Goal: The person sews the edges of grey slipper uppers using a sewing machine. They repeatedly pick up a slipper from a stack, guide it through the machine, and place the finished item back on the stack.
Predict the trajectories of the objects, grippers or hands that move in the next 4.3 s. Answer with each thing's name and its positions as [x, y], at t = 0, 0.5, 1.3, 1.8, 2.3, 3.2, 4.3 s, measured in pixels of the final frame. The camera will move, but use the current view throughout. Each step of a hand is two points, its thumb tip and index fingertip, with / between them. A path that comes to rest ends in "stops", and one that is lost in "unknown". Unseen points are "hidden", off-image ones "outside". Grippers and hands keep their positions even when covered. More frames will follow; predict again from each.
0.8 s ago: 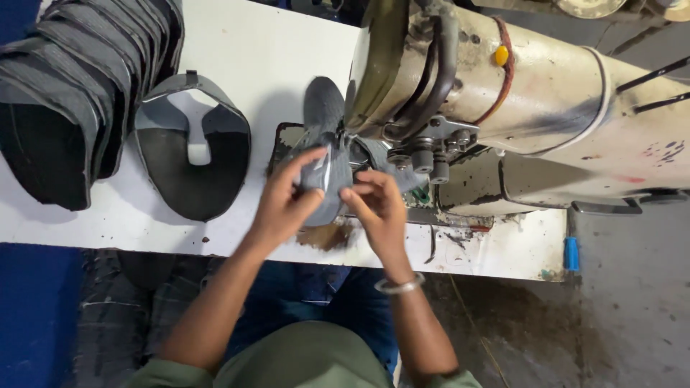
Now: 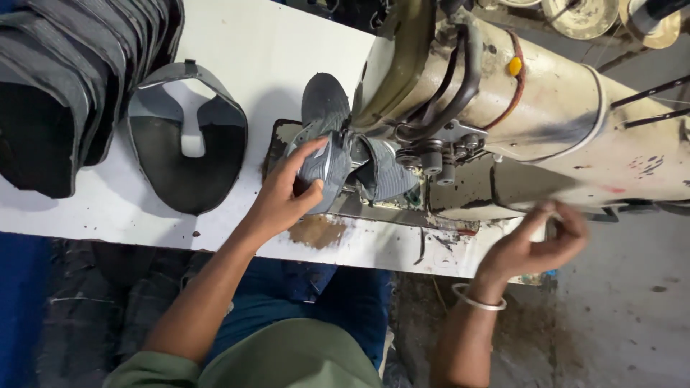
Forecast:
grey slipper upper: [323, 151] [327, 150] [326, 151] [324, 160] [325, 146] [311, 138] [310, 139]
grey slipper upper: [383, 172] [363, 67] hidden hidden hidden hidden hidden
left hand: [322, 184]/[326, 141] [330, 183]/[333, 138] [311, 198]/[317, 168] [319, 171]/[320, 132] [327, 142]/[325, 104] [318, 157]/[312, 117] [328, 142]/[312, 109]
right hand: [528, 202]/[544, 202] [437, 118]/[427, 105] [347, 178]/[336, 165] [342, 180]/[333, 164] [328, 189]/[321, 198] [328, 182]/[318, 179] [338, 177]/[333, 159]

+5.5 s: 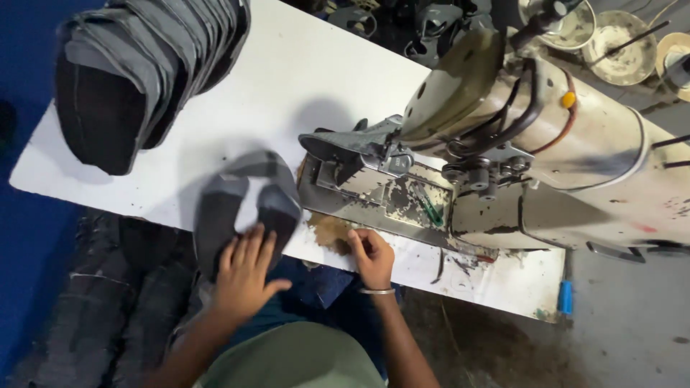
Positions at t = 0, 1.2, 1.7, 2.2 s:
grey slipper upper with black lining: [248, 213] [284, 227] [332, 189] [364, 167]
left hand: [284, 272]/[270, 230] [300, 291]/[273, 248] [364, 251]/[363, 219] [364, 211]/[366, 173]
right hand: [352, 235]/[354, 238] [321, 276]/[317, 258] [364, 222]/[371, 208] [404, 214]/[418, 207]

